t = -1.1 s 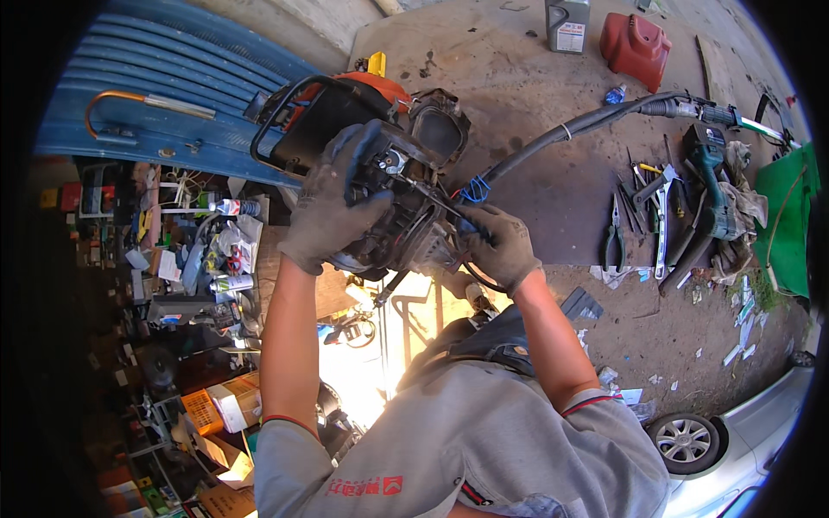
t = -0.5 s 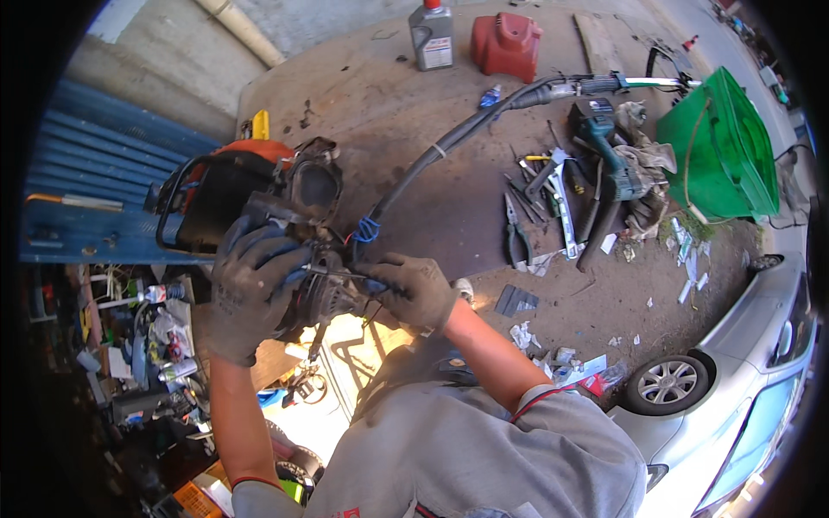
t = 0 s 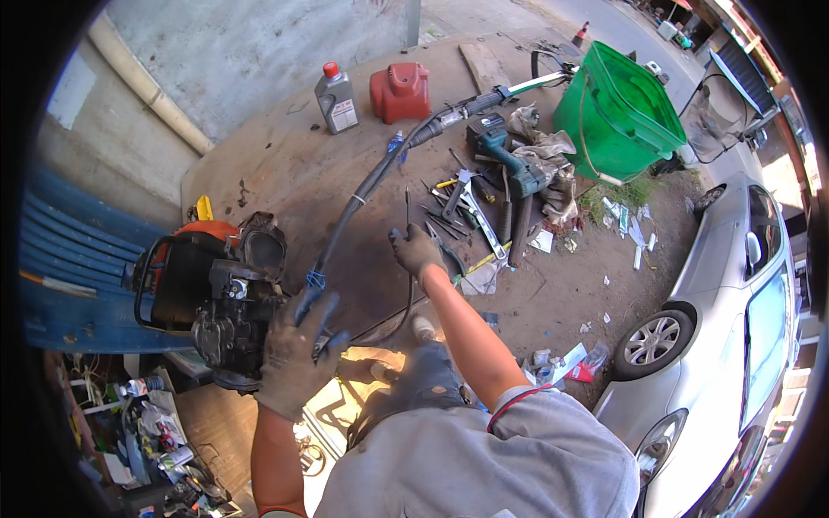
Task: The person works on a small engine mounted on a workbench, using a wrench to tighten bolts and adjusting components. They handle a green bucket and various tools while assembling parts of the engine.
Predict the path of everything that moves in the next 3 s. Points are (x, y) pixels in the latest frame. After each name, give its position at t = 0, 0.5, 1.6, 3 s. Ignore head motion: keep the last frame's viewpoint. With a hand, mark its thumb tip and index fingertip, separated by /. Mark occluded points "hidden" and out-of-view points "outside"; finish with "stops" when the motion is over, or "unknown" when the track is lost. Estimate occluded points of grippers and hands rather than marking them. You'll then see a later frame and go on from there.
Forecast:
black-handled screwdriver: (408, 220) (426, 230) (435, 230) hidden
left hand: (341, 337)/(331, 297) (405, 338)/(387, 303) (477, 311)/(471, 270) (422, 353)/(416, 342)
right hand: (395, 234)/(407, 233) (413, 249)/(424, 245) (415, 248)/(423, 262) (523, 337)/(496, 340)

